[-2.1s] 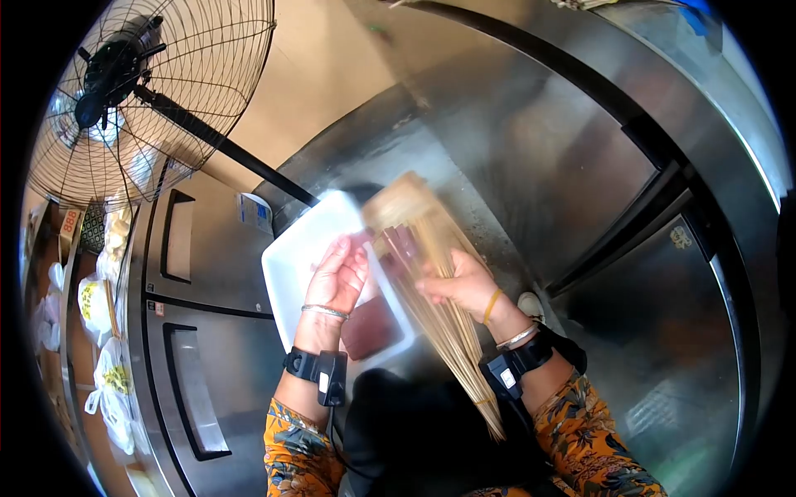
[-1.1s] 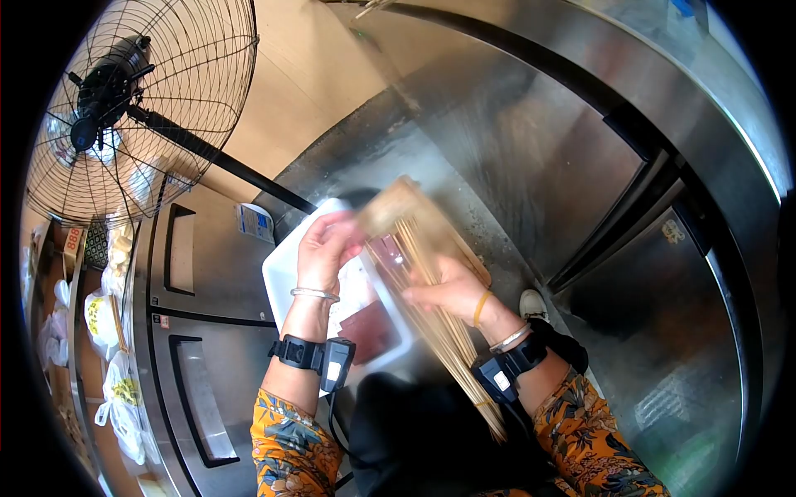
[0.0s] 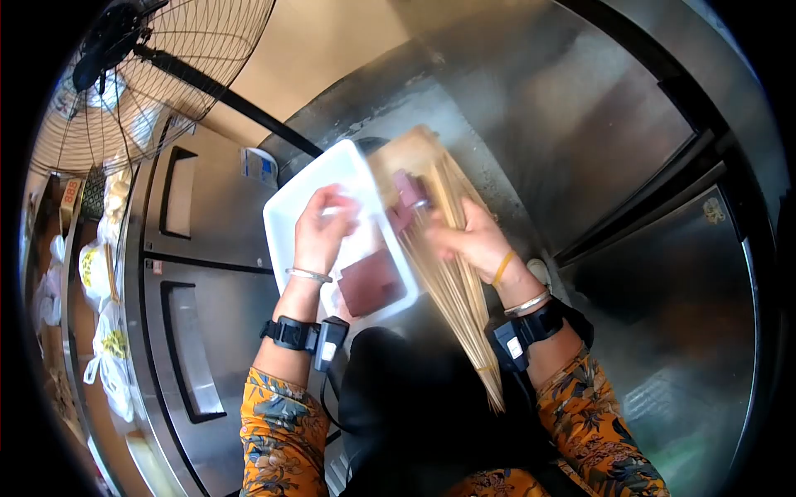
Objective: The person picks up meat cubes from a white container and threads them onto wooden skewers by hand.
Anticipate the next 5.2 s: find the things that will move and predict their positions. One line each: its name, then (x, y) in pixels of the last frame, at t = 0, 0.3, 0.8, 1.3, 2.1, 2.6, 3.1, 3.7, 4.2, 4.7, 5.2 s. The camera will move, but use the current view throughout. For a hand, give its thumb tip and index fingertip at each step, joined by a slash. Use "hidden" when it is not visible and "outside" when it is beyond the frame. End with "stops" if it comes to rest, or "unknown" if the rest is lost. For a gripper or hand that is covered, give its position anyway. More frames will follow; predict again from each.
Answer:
dark red meat cube: hidden hidden (341, 270) (316, 237) (377, 162) (376, 162) (385, 169) (398, 180) (404, 184) hidden hidden
left hand: (351, 209)/(344, 190) (338, 268)/(340, 266) (335, 265)/(345, 266) (310, 244)/(313, 237) (372, 164)/(378, 147) (373, 166)/(373, 145) (391, 179)/(381, 151) (402, 184)/(395, 162) (352, 221)/(354, 208) (336, 270)/(337, 259) (344, 280)/(345, 277)

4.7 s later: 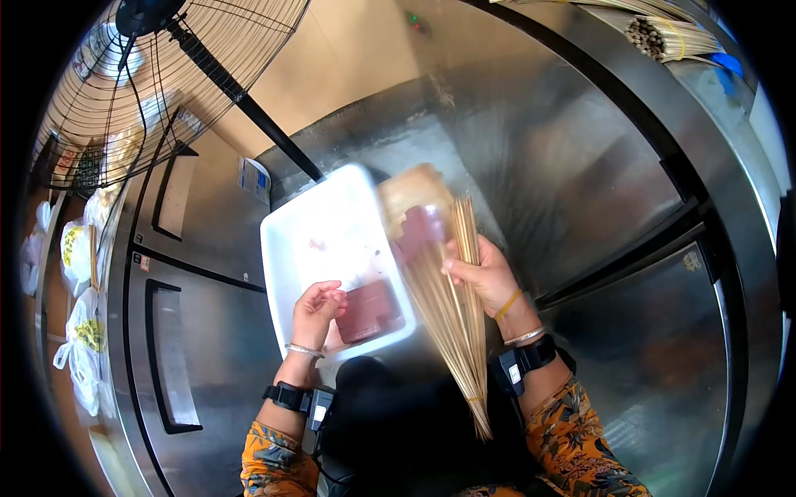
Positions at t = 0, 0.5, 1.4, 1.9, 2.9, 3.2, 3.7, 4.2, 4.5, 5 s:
dark red meat cube: hidden hidden (342, 294) (332, 283) (398, 210) (400, 210) (415, 225) (425, 230) (440, 226) (437, 226)
left hand: (340, 296)/(340, 285) (340, 306)/(340, 303) (345, 290)/(349, 290) (323, 276)/(327, 273) (393, 204)/(398, 194) (400, 205)/(400, 189) (421, 228)/(415, 201) (424, 240)/(418, 208) (334, 257)/(335, 247) (357, 291)/(358, 291)
right hand: (446, 262)/(451, 247) (452, 258)/(453, 247) (449, 264)/(452, 252) (448, 266)/(449, 267) (442, 276)/(442, 274) (442, 275)/(443, 273) (445, 272)/(444, 269) (444, 269)/(444, 267) (461, 255)/(462, 248) (462, 254)/(457, 251)

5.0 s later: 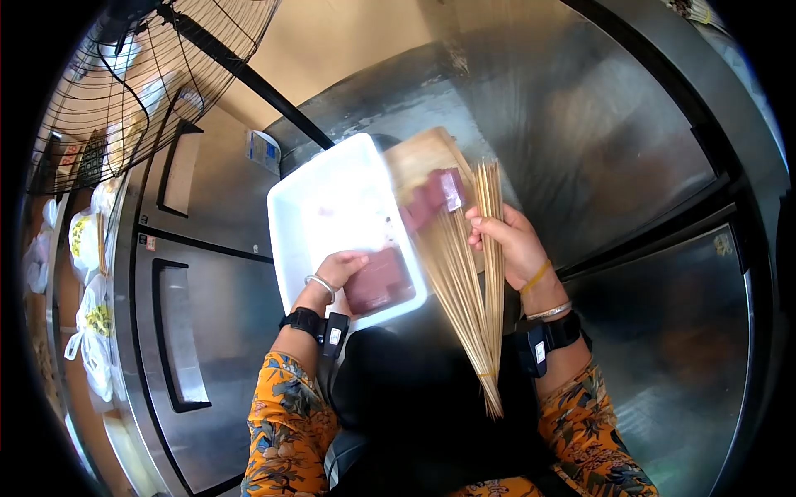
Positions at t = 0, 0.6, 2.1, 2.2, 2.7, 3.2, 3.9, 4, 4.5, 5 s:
bundle of wooden skewers: (474, 288) (478, 287) (489, 296) (489, 297) (487, 294) (486, 294) (479, 286) (479, 286) (479, 285) (483, 291)
dark red meat cube: hidden (365, 259) (421, 160) (420, 160) (424, 167) (445, 191) (442, 188) (441, 188) (443, 187) hidden
dark red meat cube: hidden hidden hidden hidden hidden hidden hidden hidden (366, 251) (351, 193)
left hand: (367, 260)/(369, 260) (366, 262)/(371, 255) (412, 154)/(419, 139) (412, 156)/(417, 138) (423, 166)/(424, 141) (444, 191)/(441, 164) (370, 257)/(371, 253) (376, 260)/(376, 256) (370, 253)/(373, 248) (334, 185)/(350, 177)
right hand: (478, 219)/(473, 215) (476, 222)/(477, 215) (460, 239)/(463, 232) (460, 238)/(464, 231) (459, 236)/(466, 231) (460, 232)/(467, 227) (477, 222)/(469, 218) (476, 223)/(468, 219) (466, 227)/(469, 224) (463, 237)/(463, 235)

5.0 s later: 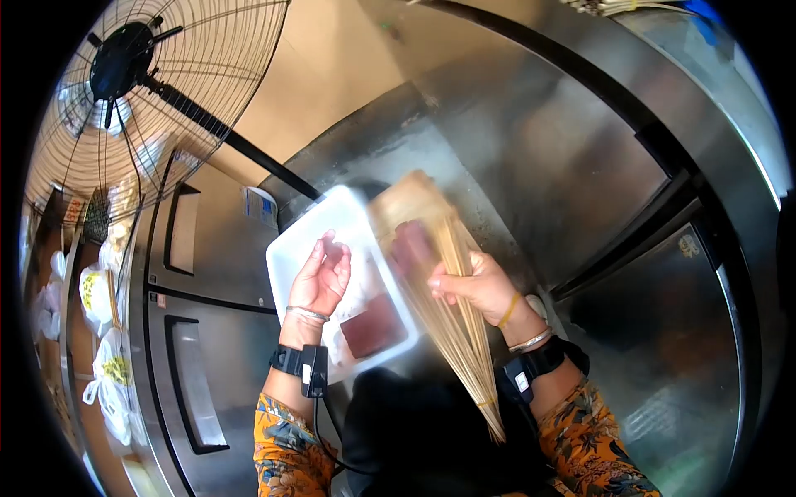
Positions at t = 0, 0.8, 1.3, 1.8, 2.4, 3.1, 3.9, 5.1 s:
dark red meat cube: (333, 248) (385, 220) (381, 224) (390, 231) (412, 239) (413, 235) hidden hidden
dark red meat cube: hidden hidden hidden hidden hidden hidden (360, 320) (369, 225)
left hand: (317, 244)/(331, 234) (372, 214)/(382, 203) (377, 216)/(378, 201) (393, 232)/(386, 208) (408, 244)/(403, 219) (380, 302)/(381, 296) (355, 319)/(355, 313) (380, 237)/(375, 217)

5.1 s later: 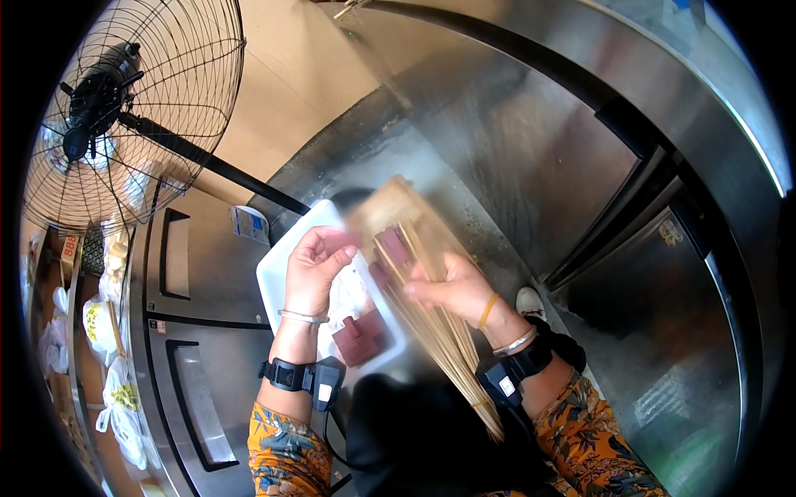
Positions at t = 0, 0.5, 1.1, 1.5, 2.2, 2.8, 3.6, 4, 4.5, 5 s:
dark red meat cube: (341, 240) (349, 228) (361, 233) (373, 241) (398, 240) hidden hidden hidden hidden hidden
dark red meat cube: hidden hidden hidden hidden (351, 325) (337, 313) (356, 228) (353, 229) (372, 241) (390, 246)
left hand: (353, 251)/(346, 231) (344, 221)/(346, 208) (363, 232)/(358, 212) (375, 247)/(369, 222) (333, 302)/(327, 296) (336, 308)/(338, 298) (342, 223)/(350, 214) (350, 220)/(351, 208) (373, 237)/(366, 218) (383, 248)/(377, 227)
right hand: (408, 287)/(414, 279) (406, 291)/(411, 282) (404, 290)/(410, 281) (405, 288)/(411, 280) (418, 270)/(420, 263) (414, 280)/(418, 272) (408, 291)/(415, 278) (407, 292)/(415, 279) (409, 286)/(418, 275) (411, 279)/(419, 269)

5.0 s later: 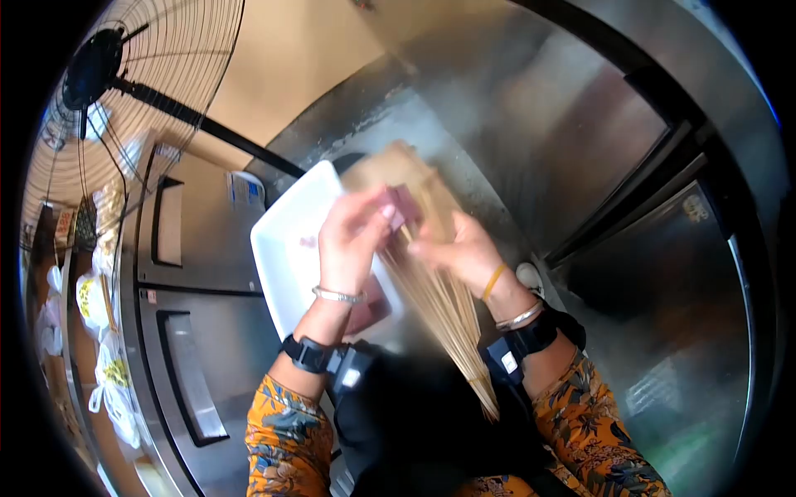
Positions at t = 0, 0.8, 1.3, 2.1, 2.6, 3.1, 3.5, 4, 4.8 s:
bundle of wooden skewers: (446, 307) (434, 305) (431, 301) (433, 301) (434, 298) (435, 302) (441, 301) (443, 301) (462, 302)
dark red meat cube: hidden hidden hidden hidden hidden (338, 309) (335, 308) (328, 224) (434, 252)
left hand: (388, 210)/(382, 188) (356, 294)/(355, 278) (381, 296)/(372, 277) (367, 313)/(360, 280) (366, 292)/(366, 274) (342, 321)/(335, 297) (335, 310)/(334, 296) (315, 227)/(333, 201) (426, 249)/(433, 238)
right hand: (415, 245)/(424, 235) (433, 233)/(427, 232) (429, 232)/(425, 230) (428, 234)/(424, 232) (427, 235)/(423, 233) (428, 232)/(425, 231) (430, 236)/(427, 237) (424, 242)/(423, 238) (456, 230)/(454, 224)

